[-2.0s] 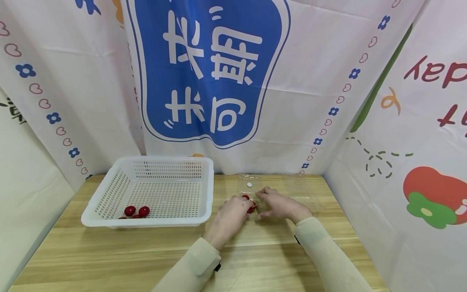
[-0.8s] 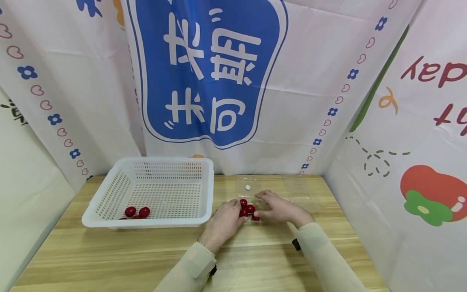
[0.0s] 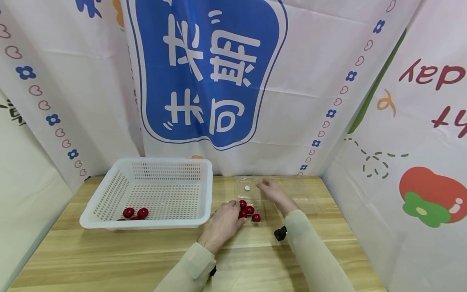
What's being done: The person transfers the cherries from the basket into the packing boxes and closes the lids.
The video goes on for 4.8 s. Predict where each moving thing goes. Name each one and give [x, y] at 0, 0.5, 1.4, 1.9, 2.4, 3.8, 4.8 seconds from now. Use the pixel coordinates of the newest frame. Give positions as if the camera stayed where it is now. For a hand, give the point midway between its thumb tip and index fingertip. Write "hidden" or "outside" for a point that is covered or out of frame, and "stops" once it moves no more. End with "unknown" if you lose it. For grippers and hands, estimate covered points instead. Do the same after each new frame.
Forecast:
left hand: [235, 213] [235, 214] [234, 213] [234, 211] [233, 201] [238, 208] [242, 203]
right hand: [254, 181] [254, 179] [257, 180] [258, 187] [257, 195] [256, 206] [257, 206]

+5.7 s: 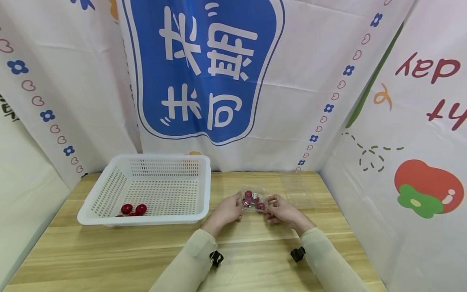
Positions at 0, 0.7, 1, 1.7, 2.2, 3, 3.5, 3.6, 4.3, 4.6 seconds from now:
right hand: [259, 204] [259, 205] [259, 205] [261, 200] [259, 195] [258, 195] [257, 195] stops

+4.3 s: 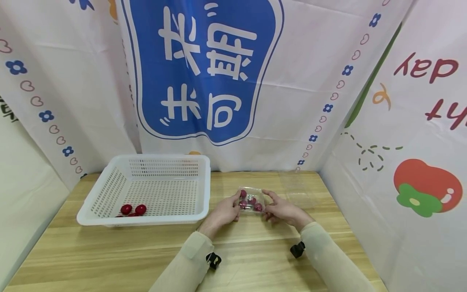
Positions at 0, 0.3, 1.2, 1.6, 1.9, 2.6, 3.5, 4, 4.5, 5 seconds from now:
clear plastic clamshell box: [251, 200] [251, 200] [252, 200] [252, 200] [252, 201] [249, 208] [249, 208] [252, 208] [250, 203] [242, 193]
left hand: [234, 198] [234, 198] [233, 196] [232, 196] [234, 198] [233, 197] [232, 197] [233, 194] [236, 191] [228, 182]
right hand: [257, 199] [256, 198] [257, 198] [259, 197] [256, 195] [253, 200] [253, 201] [252, 206] [249, 203] [241, 197]

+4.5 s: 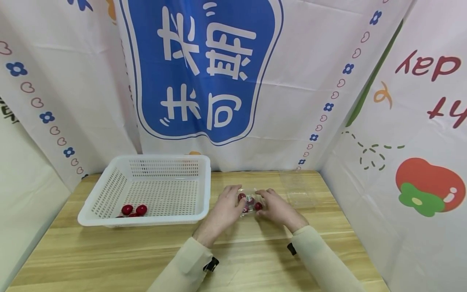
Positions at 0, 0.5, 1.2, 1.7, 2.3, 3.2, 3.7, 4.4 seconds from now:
clear plastic clamshell box: [250, 203] [242, 193] [229, 184] [220, 180] stops
left hand: [236, 191] [229, 182] [209, 175] [203, 178] [200, 182] [195, 191] [194, 196] [194, 197]
right hand: [250, 203] [242, 197] [230, 186] [222, 182] [240, 178] [274, 189] [287, 193] [285, 195]

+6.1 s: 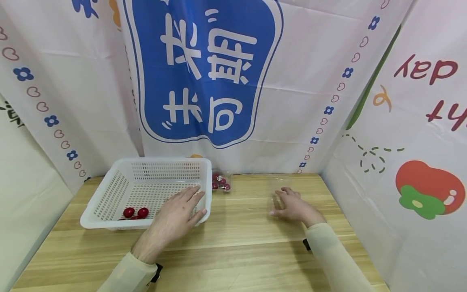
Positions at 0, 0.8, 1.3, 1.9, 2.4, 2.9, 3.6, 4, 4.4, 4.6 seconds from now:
clear plastic clamshell box: [282, 200] [264, 204] [254, 206] [252, 206] [252, 209] stops
left hand: [198, 200] [198, 200] [196, 199] [196, 199] [187, 194] [167, 196] [142, 209] [140, 212] [142, 211] [146, 209]
right hand: [266, 202] [257, 209] [247, 211] [247, 208] [250, 215] [247, 214] stops

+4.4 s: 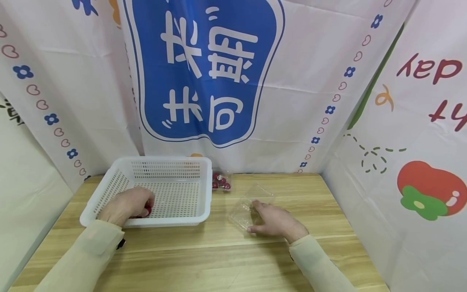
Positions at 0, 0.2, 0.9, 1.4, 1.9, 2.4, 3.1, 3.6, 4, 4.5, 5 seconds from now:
red cherry: [147, 210] [151, 208] [167, 198] [182, 193] [198, 195] [216, 200] [234, 209] [241, 217] [244, 219] [247, 222] [247, 222]
left hand: [142, 210] [146, 208] [164, 202] [180, 197] [195, 196] [213, 199] [230, 210] [235, 216] [238, 219] [238, 224] [233, 213]

